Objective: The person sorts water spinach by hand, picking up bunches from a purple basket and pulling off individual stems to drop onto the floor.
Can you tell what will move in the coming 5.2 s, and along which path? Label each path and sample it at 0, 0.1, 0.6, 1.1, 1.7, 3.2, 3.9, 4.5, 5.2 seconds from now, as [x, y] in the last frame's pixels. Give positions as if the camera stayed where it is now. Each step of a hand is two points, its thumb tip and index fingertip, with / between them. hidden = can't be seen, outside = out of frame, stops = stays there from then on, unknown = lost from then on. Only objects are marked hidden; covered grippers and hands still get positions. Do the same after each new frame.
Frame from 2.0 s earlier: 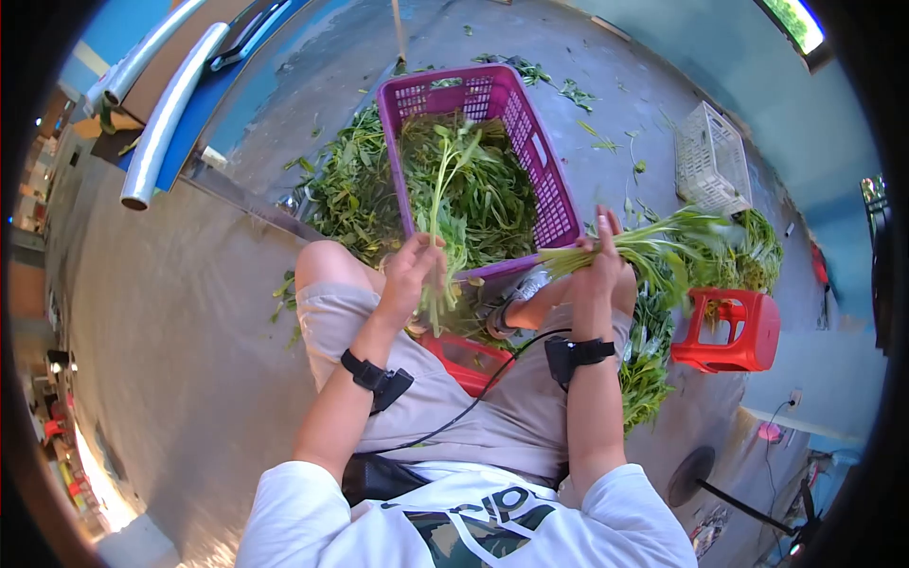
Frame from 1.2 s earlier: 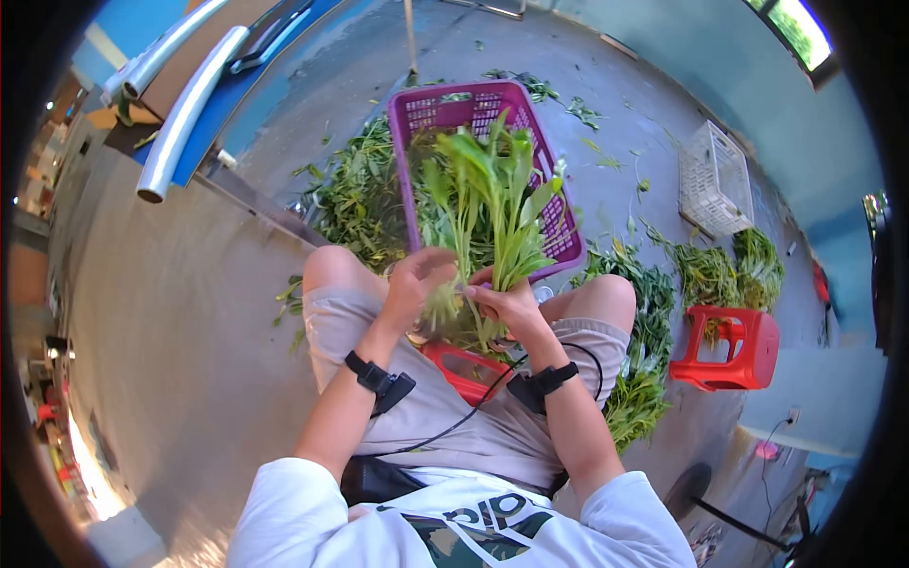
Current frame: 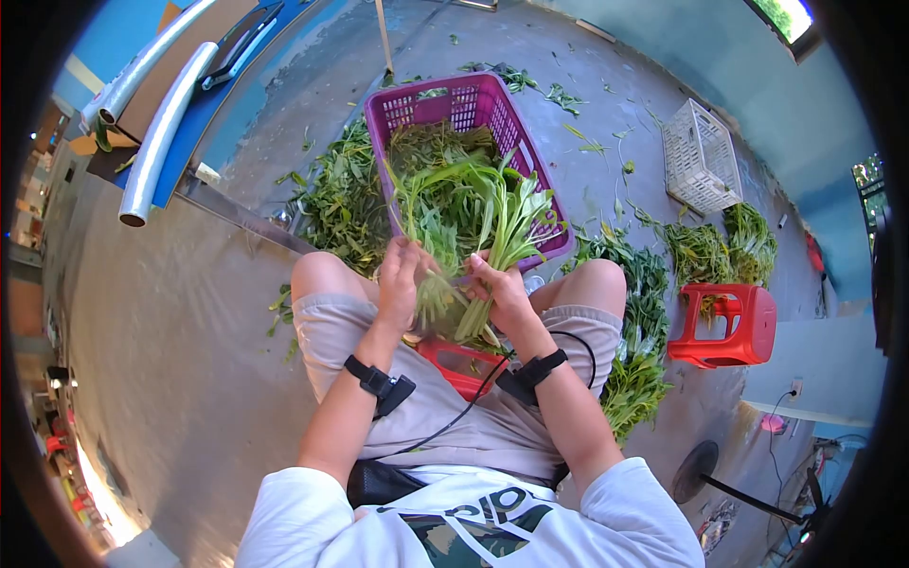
large bunch of water spinach: [504, 239] [508, 238] [575, 257] [441, 238] [436, 238] [560, 222] [593, 221] [586, 217] [568, 220]
leafy water spinach stem: [412, 227] [400, 220] [396, 223] [395, 231] [387, 231] hidden hidden hidden hidden
left hand: [413, 243]/[419, 246] [392, 241]/[400, 242] [392, 241]/[400, 235] [417, 246]/[414, 239] [418, 249]/[413, 238] [485, 301]/[481, 292] [434, 294]/[416, 278] [421, 283]/[409, 295] [400, 276]/[397, 285]
right hand: [474, 256]/[474, 260] [493, 249]/[489, 252] [563, 231]/[552, 234] [427, 305]/[433, 293] [428, 299]/[433, 282] [545, 237]/[534, 255] [557, 220]/[553, 247] [555, 216]/[552, 240] [532, 218]/[533, 241]

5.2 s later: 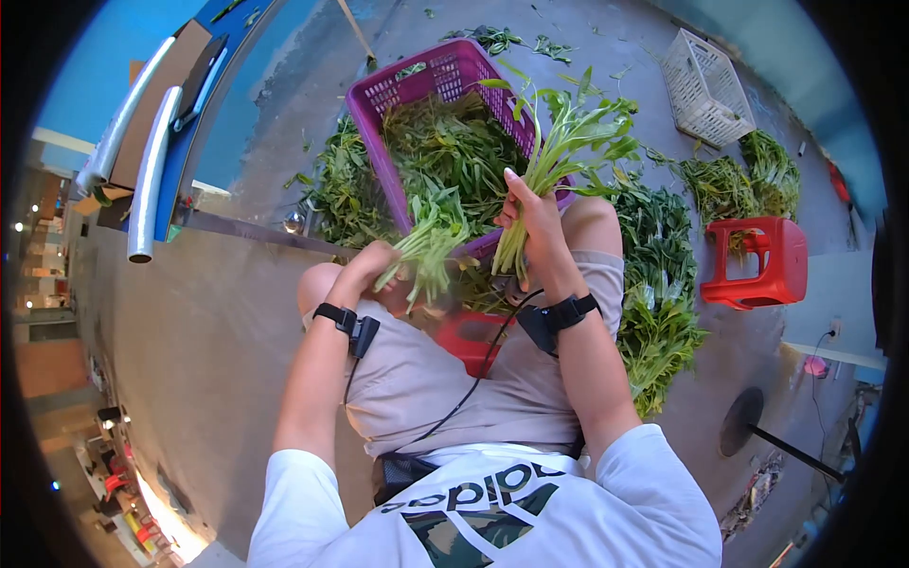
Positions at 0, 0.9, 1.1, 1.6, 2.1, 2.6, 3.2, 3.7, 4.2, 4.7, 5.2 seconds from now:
large bunch of water spinach: [547, 168] [492, 191] [488, 197] [486, 198] [502, 218] [505, 219] [509, 202] [506, 204] [452, 224] [452, 217] [413, 243]
small handful of water spinach: hidden hidden hidden hidden hidden hidden hidden [319, 198] [401, 238] [336, 237] [303, 247]
left hand: [402, 254]/[401, 262] [404, 265]/[405, 270] [398, 268]/[403, 275] [397, 272]/[395, 277] [395, 277]/[392, 281] [401, 270]/[394, 274] [370, 269]/[366, 265] [313, 261]/[316, 255] [420, 299]/[416, 276] [360, 274]/[366, 277] [348, 284]/[350, 278]
right hand: [508, 173]/[515, 196] [454, 222]/[466, 240] [449, 229]/[463, 247] [439, 238]/[456, 254] [449, 246]/[467, 265] [448, 256]/[463, 274] [465, 226]/[475, 243] [463, 226]/[469, 239] [416, 282]/[418, 279] [418, 291]/[418, 283] [408, 331]/[409, 323]

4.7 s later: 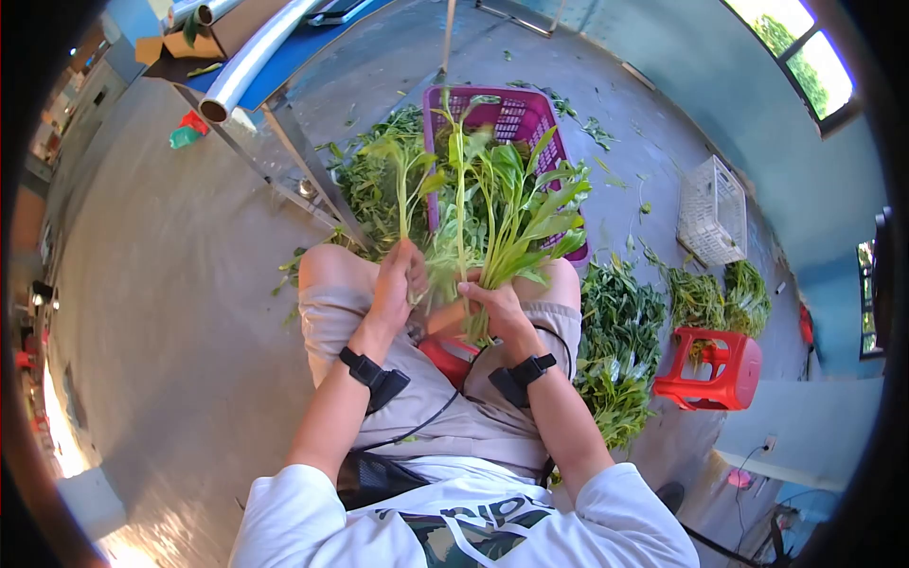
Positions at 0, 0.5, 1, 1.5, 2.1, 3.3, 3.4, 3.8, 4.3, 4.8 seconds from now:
large bunch of water spinach: [514, 234] [473, 242] [505, 241] [493, 237] [496, 237] [489, 249] [491, 247] [482, 244] [491, 242] [477, 245]
small handful of water spinach: [405, 206] [380, 198] [397, 215] [427, 214] [377, 233] [386, 246] [377, 245] [344, 235] [407, 248] [424, 231]
left hand: [412, 250]/[415, 255] [408, 251]/[410, 247] [431, 289]/[425, 284] [441, 292]/[439, 287] [395, 275]/[399, 279] [397, 286]/[401, 288] [388, 276]/[391, 280] [354, 266]/[356, 273] [412, 290]/[417, 286] [444, 314]/[441, 306]
right hand: [458, 286]/[457, 280] [439, 319]/[438, 312] [461, 275]/[455, 270] [441, 285]/[440, 280] [444, 278]/[446, 281] [453, 277]/[443, 275] [451, 278]/[441, 273] [453, 278]/[450, 273] [454, 268]/[450, 274] [437, 286]/[438, 276]

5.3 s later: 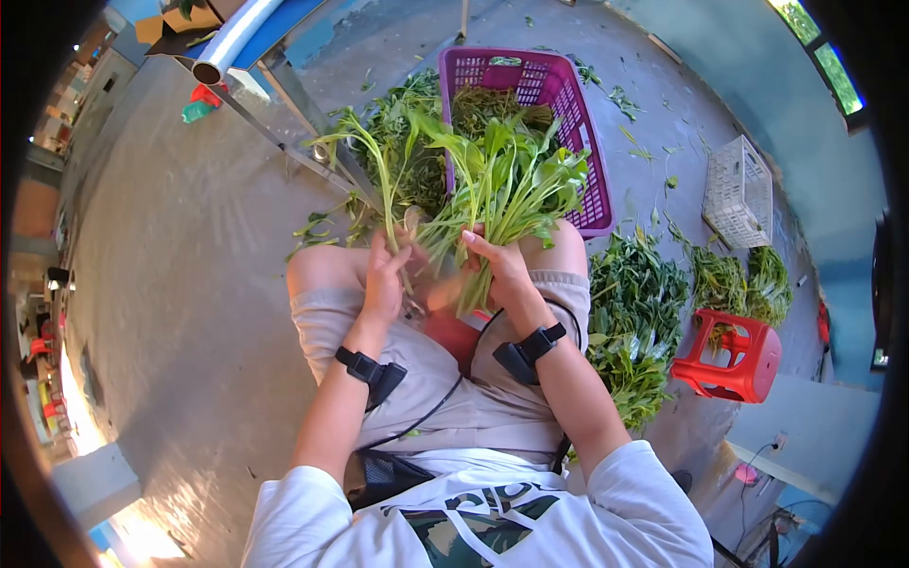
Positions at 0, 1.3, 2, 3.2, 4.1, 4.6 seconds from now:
large bunch of water spinach: [504, 206] [475, 203] [490, 205] [499, 203] [505, 201] [511, 202]
small handful of water spinach: [384, 192] [407, 213] [437, 208] [438, 210] [346, 202] [441, 219]
left hand: [410, 247]/[407, 233] [428, 253]/[433, 254] [438, 264]/[440, 249] [449, 272]/[455, 264] [363, 237]/[392, 229] [446, 275]/[444, 272]
right hand: [463, 235]/[469, 231] [435, 253]/[438, 249] [446, 250]/[449, 248] [452, 248]/[456, 241] [461, 238]/[458, 235] [472, 231]/[470, 223]

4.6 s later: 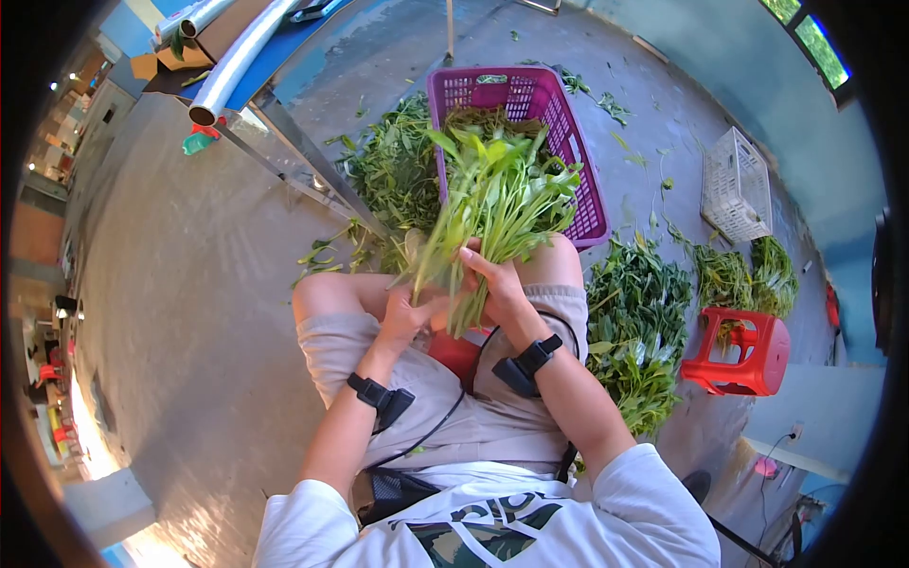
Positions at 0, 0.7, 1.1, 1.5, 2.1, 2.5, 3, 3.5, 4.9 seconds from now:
large bunch of water spinach: [500, 220] [494, 219] [484, 221] [496, 230] [512, 238] [511, 239] [515, 218] [502, 217] [473, 225]
small handful of water spinach: [433, 241] [437, 233] [436, 237] [448, 250] [374, 211] [395, 211] [430, 187] [456, 193] [424, 209]
left hand: [442, 295]/[440, 293] [447, 289]/[443, 283] [448, 292]/[443, 287] [455, 304]/[452, 300] [417, 267]/[429, 276] [428, 264]/[439, 270] [429, 268]/[441, 269] [456, 289]/[448, 281] [425, 272]/[428, 271]
right hand: [464, 252]/[461, 243] [455, 255]/[452, 250] [447, 261]/[444, 252] [464, 249]/[458, 247] [474, 236]/[476, 236] [463, 245]/[465, 250] [468, 254]/[471, 255] [452, 259]/[460, 251] [434, 274]/[439, 266]

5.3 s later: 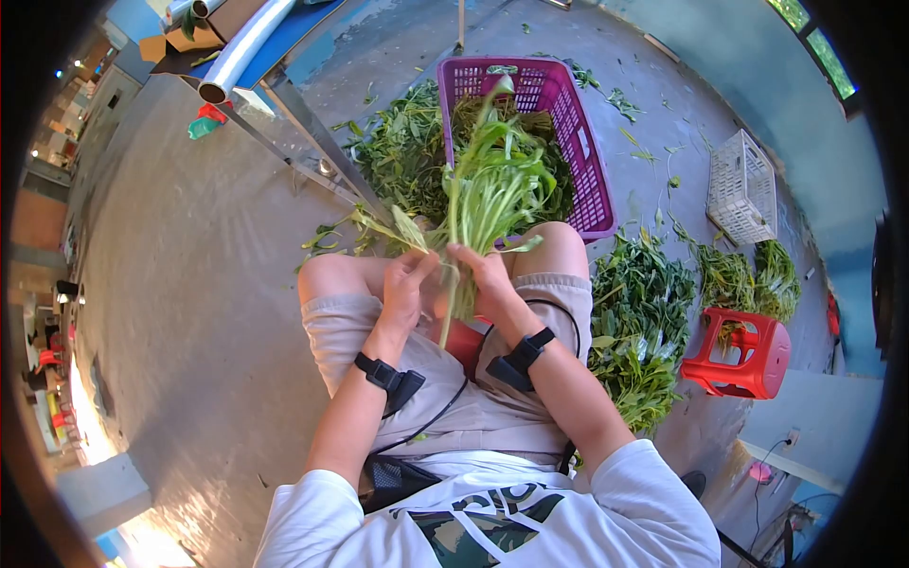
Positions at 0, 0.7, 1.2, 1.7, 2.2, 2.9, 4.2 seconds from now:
large bunch of water spinach: [483, 206] [525, 205] [455, 197] [483, 197] [462, 204] [435, 235] [488, 203]
left hand: [433, 258]/[435, 261] [364, 247]/[358, 236] [412, 247]/[411, 235] [406, 250]/[409, 237] [377, 243]/[380, 223] [376, 240]/[379, 220] [455, 277]/[442, 277]
right hand: [456, 244]/[455, 247] [483, 226]/[485, 226] [436, 277]/[435, 264] [446, 252]/[454, 258] [444, 253]/[445, 262] [424, 286]/[429, 286] [452, 243]/[448, 246]

